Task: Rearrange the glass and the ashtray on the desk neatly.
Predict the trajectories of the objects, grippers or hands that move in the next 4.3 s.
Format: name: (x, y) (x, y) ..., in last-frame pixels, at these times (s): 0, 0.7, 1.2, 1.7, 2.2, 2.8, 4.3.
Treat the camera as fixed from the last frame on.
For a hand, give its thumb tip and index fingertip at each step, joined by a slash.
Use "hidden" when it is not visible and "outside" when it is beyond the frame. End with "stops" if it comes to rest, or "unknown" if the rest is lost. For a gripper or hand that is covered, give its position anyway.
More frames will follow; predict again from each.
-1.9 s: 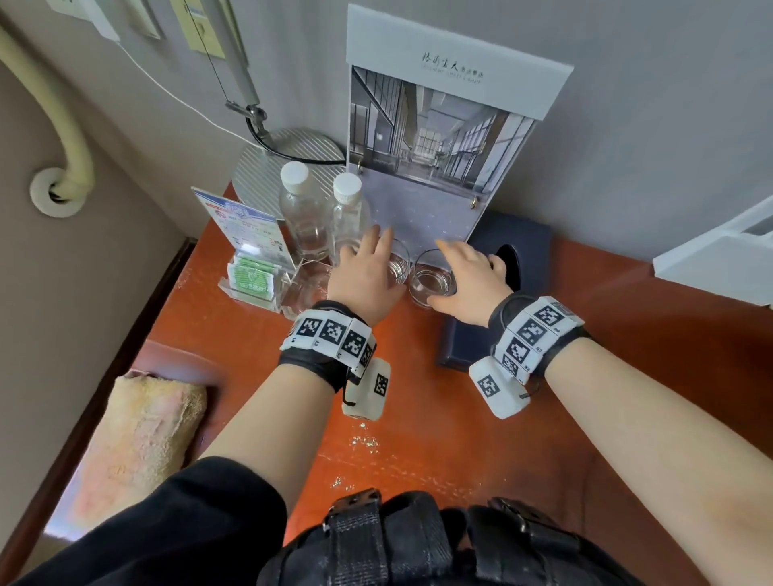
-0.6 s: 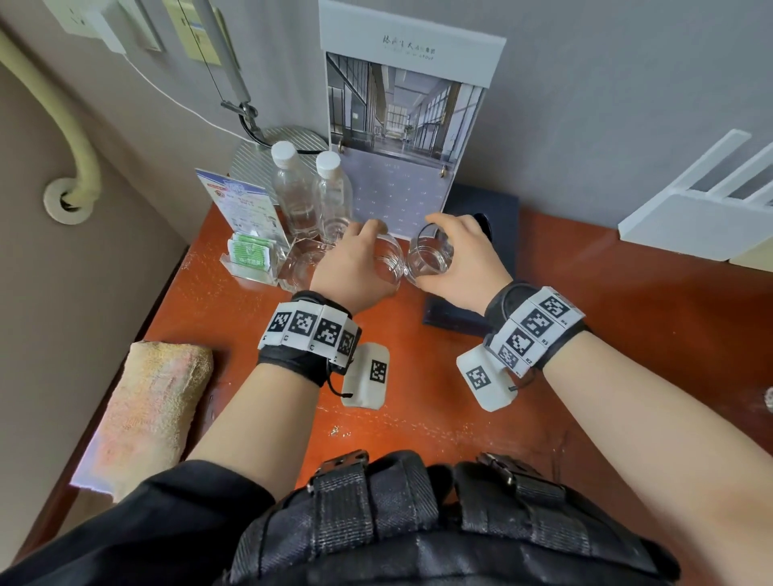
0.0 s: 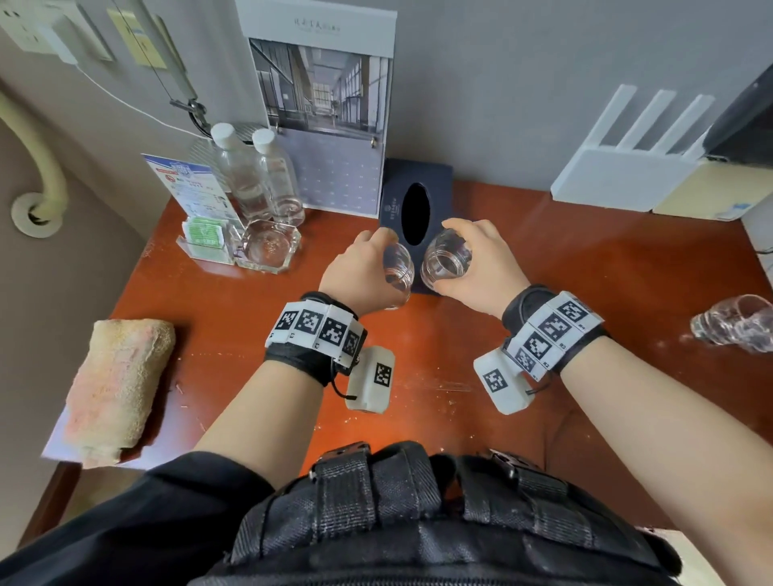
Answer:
clear drinking glass: (396, 268) (573, 283) (684, 267) (721, 250) (723, 263) (721, 269) (725, 281)
clear drinking glass: (446, 260) (638, 280) (756, 268) outside outside (772, 280) outside
left hand: (405, 293)/(395, 242) (586, 305)/(578, 258) (703, 291)/(687, 237) (740, 275)/(725, 225) (733, 285)/(729, 242) (724, 290)/(737, 243) (701, 276)/(726, 245)
right hand: (435, 282)/(442, 225) (621, 302)/(631, 241) (737, 288)/(753, 230) outside outside (759, 292)/outside outside

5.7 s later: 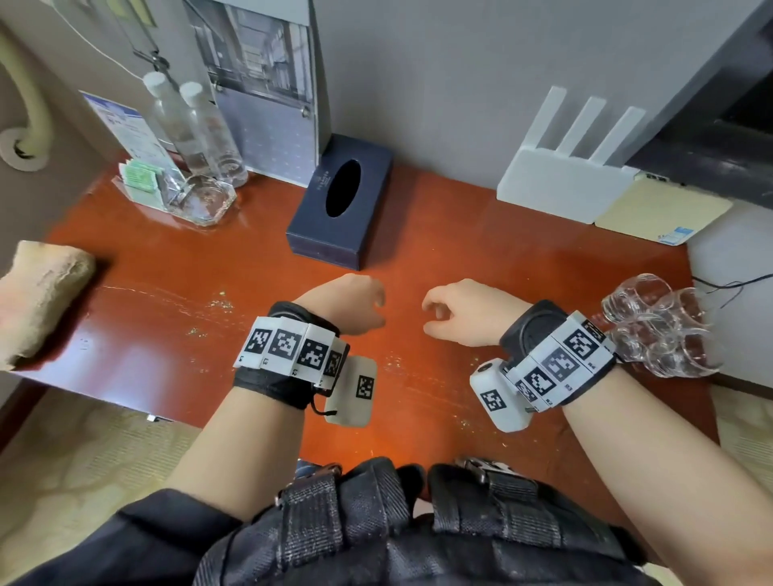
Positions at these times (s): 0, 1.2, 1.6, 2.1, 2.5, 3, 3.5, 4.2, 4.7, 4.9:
glass ashtray: (203, 201) (203, 201) (203, 201) (201, 198) (209, 205) (211, 215) (212, 217) (220, 200) (234, 210) (250, 212)
clear holder with green tea packets: (143, 184) (143, 184) (143, 184) (145, 179) (158, 183) (161, 196) (165, 198) (155, 183) (170, 187) (189, 190)
left hand: (383, 313)/(383, 303) (163, 248)/(174, 234) (129, 212)/(135, 199) (147, 180)/(108, 155) (164, 185)/(115, 158) (171, 195)/(119, 159) (167, 191)/(137, 170) (153, 167)/(119, 148) (173, 175)/(137, 149) (194, 181)/(157, 150)
right hand: (420, 324)/(418, 308) (202, 245)/(216, 237) (163, 206)/(171, 185) (179, 205)/(207, 170) (185, 222)/(214, 173) (195, 235)/(218, 177) (189, 235)/(218, 180) (192, 220)/(212, 151) (208, 237)/(226, 160) (230, 241)/(241, 158)

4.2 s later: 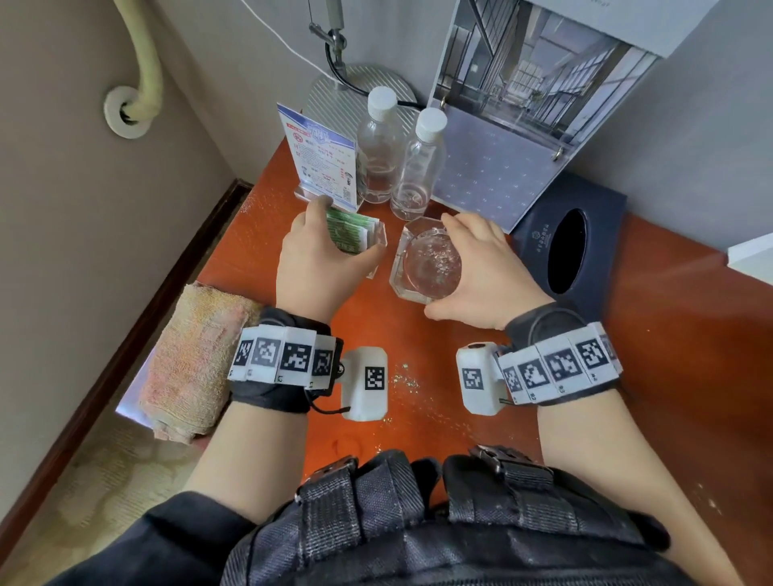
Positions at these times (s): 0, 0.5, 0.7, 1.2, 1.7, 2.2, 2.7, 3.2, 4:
glass ashtray: (426, 261) (465, 294) (501, 311) (642, 379) outside outside outside outside outside
clear holder with green tea packets: (354, 234) (392, 257) (429, 274) (571, 338) (762, 403) outside outside outside outside
left hand: (382, 234)/(330, 195) (427, 263)/(371, 212) (466, 285)/(410, 227) (612, 362)/(558, 285) outside/(753, 351) outside outside outside/(762, 367) outside
right hand: (423, 310)/(445, 210) (464, 352)/(486, 240) (505, 372)/(524, 252) (653, 448)/(675, 321) outside outside outside outside outside

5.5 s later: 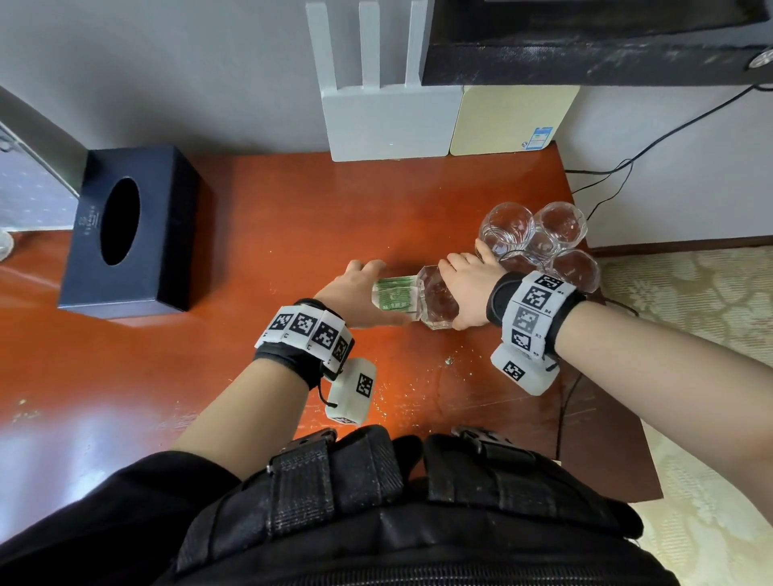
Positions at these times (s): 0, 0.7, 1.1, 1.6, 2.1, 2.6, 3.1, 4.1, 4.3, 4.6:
left hand: (409, 316)/(385, 259) (256, 314)/(252, 304) (102, 393)/(104, 377) outside outside outside outside outside outside outside
right hand: (447, 324)/(440, 257) (319, 318)/(319, 303) (167, 387)/(174, 371) outside outside outside outside outside outside outside

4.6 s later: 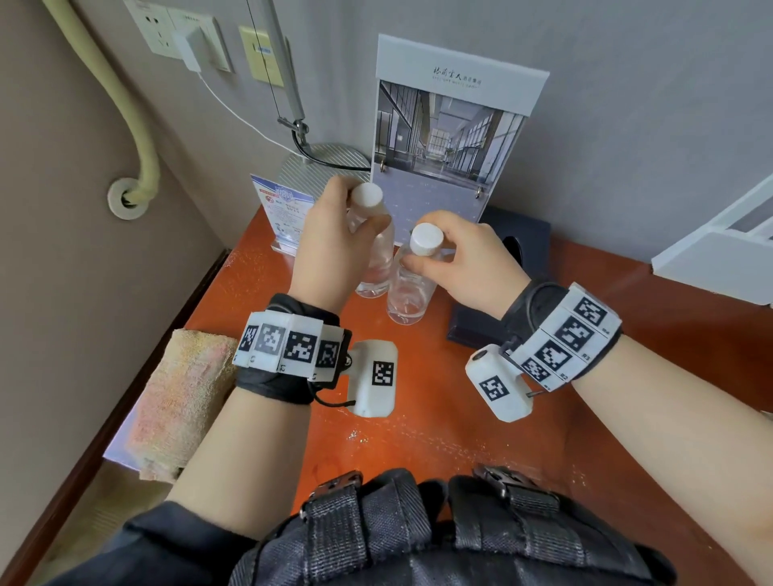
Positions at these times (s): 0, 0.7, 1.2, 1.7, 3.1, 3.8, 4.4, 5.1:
clear water bottle with white cap: (372, 242) (477, 315) (606, 368) outside outside outside outside outside
clear water bottle with white cap: (415, 274) (517, 346) (643, 389) outside outside outside outside outside
left hand: (383, 213)/(366, 188) (510, 294)/(492, 258) (657, 354)/(640, 313) outside outside outside outside outside
right hand: (398, 259)/(412, 235) (520, 334)/(533, 307) (671, 384)/(679, 351) outside outside outside outside outside

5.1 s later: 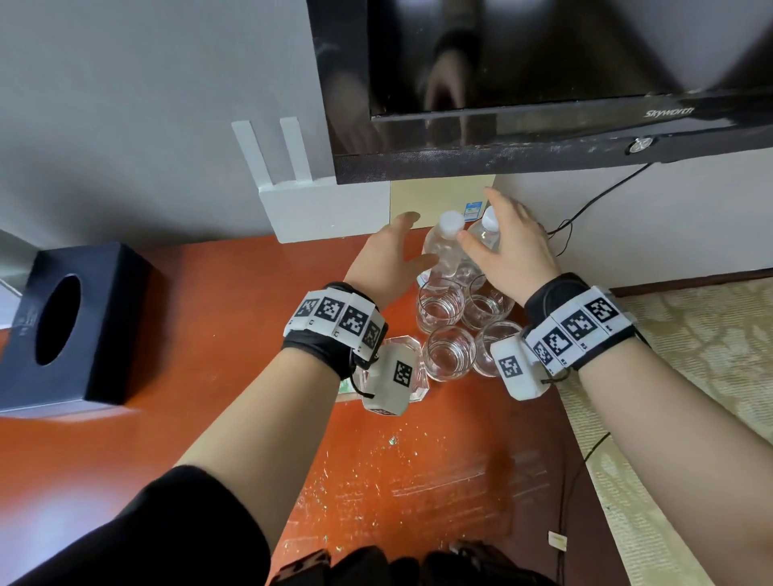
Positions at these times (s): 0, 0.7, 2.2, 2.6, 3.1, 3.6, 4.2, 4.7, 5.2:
left hand: (433, 254)/(414, 212) (293, 329)/(285, 298) outside outside outside outside outside outside outside
right hand: (463, 230)/(485, 191) (315, 321)/(319, 288) outside outside outside outside outside outside outside

